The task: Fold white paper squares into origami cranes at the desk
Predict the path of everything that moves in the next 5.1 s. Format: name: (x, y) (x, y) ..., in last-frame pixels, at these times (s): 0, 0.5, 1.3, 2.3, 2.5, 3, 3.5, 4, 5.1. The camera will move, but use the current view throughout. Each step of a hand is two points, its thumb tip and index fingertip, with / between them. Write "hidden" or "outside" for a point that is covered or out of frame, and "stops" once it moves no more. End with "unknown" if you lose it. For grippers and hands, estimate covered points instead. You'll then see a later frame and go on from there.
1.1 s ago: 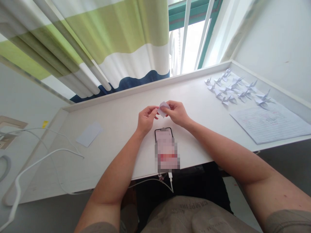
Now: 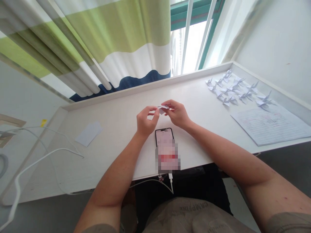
small folded white origami paper: (162, 109) (163, 110) (160, 111) (157, 111) (157, 112) (157, 111) (159, 115) stops
left hand: (160, 110)/(158, 110) (159, 108)/(162, 108) (162, 109)/(158, 110) (160, 108)/(157, 111) (160, 109)/(157, 111) (160, 109)/(155, 112) (157, 115)/(158, 115) (157, 115)/(158, 115) (156, 117)/(158, 118)
right hand: (159, 107)/(161, 108) (161, 106)/(161, 108) (158, 109)/(161, 110) (159, 109)/(161, 110) (158, 110)/(160, 111) (160, 111)/(162, 113) (163, 113)/(163, 116) (162, 114)/(161, 116) (166, 115)/(160, 116)

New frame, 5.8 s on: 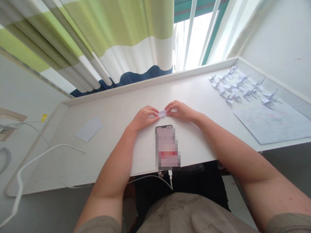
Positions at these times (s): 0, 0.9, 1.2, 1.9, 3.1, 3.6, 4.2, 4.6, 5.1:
left hand: (159, 118)/(159, 120) (157, 116)/(156, 117) (157, 117)/(158, 117) (157, 116)/(157, 117) (160, 110)/(160, 112) (162, 106)/(159, 104) (161, 107)/(156, 103) (159, 109)/(159, 106) (163, 110)/(162, 107)
right hand: (167, 114)/(166, 116) (169, 112)/(163, 108) (166, 115)/(164, 116) (164, 117)/(164, 118) (163, 113)/(162, 106) (163, 109)/(165, 107) (161, 106)/(159, 110) (163, 103)/(163, 110) (162, 105)/(164, 108)

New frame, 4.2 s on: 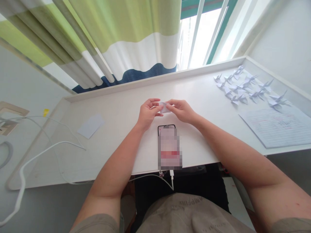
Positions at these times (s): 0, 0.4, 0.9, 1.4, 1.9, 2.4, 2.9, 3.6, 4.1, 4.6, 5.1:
left hand: (165, 105)/(159, 101) (162, 108)/(162, 105) (167, 109)/(165, 105) (165, 109)/(163, 109) (161, 106)/(161, 106) (163, 110)/(163, 104) (163, 110)/(164, 104) (169, 109)/(167, 106) (169, 109)/(166, 106) (167, 108)/(166, 106) (161, 108)/(162, 110)
right hand: (165, 105)/(162, 109) (166, 102)/(166, 109) (166, 103)/(167, 107) (166, 106)/(166, 107) (168, 110)/(164, 105) (167, 109)/(164, 107) (165, 113)/(163, 106) (166, 106)/(166, 109) (167, 106)/(166, 108) (167, 104)/(164, 102) (166, 107)/(162, 102)

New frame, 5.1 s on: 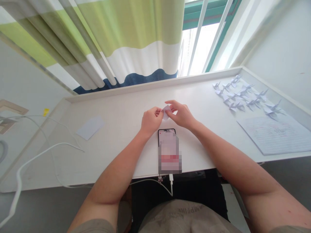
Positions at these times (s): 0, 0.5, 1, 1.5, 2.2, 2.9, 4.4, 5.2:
small folded white origami paper: (166, 113) (163, 112) (163, 111) (160, 108) (162, 111) (166, 111) (169, 108) (170, 107)
left hand: (162, 112)/(163, 114) (163, 114)/(165, 115) (164, 110)/(163, 113) (160, 107)/(161, 107) (165, 115)/(163, 110) (165, 111)/(162, 110) (174, 111)/(167, 110) (174, 111)/(168, 112)
right hand: (166, 112)/(163, 106) (167, 111)/(164, 110) (164, 110)/(166, 108) (161, 109)/(166, 107) (164, 111)/(164, 106) (167, 105)/(165, 107) (166, 104)/(170, 111) (168, 103)/(171, 108)

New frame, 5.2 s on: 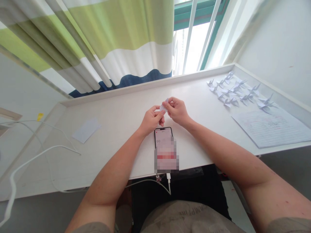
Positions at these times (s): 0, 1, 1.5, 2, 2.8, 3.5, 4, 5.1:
small folded white origami paper: (164, 106) (165, 110) (161, 104) (159, 106) (161, 107) (155, 105) (159, 110) (159, 110)
left hand: (169, 109)/(164, 111) (166, 114)/(165, 109) (163, 106)/(161, 108) (162, 106)/(160, 107) (163, 110)/(164, 108) (159, 108)/(150, 103) (159, 111)/(156, 106) (162, 111)/(155, 107)
right hand: (162, 101)/(166, 107) (162, 98)/(168, 109) (160, 104)/(161, 105) (161, 103)/(160, 102) (161, 109)/(160, 101) (158, 107)/(161, 108) (160, 110)/(157, 106) (157, 109)/(160, 109)

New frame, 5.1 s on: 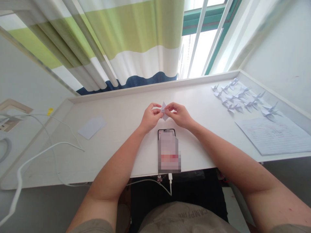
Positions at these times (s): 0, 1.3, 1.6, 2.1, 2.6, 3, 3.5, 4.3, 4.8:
right hand: (163, 111)/(164, 111) (164, 111)/(166, 111) (164, 112)/(166, 111) (164, 111)/(166, 111) (163, 111)/(166, 112) (163, 110)/(168, 107) (165, 109)/(171, 108) (167, 108)/(170, 108) (166, 112)/(165, 108)

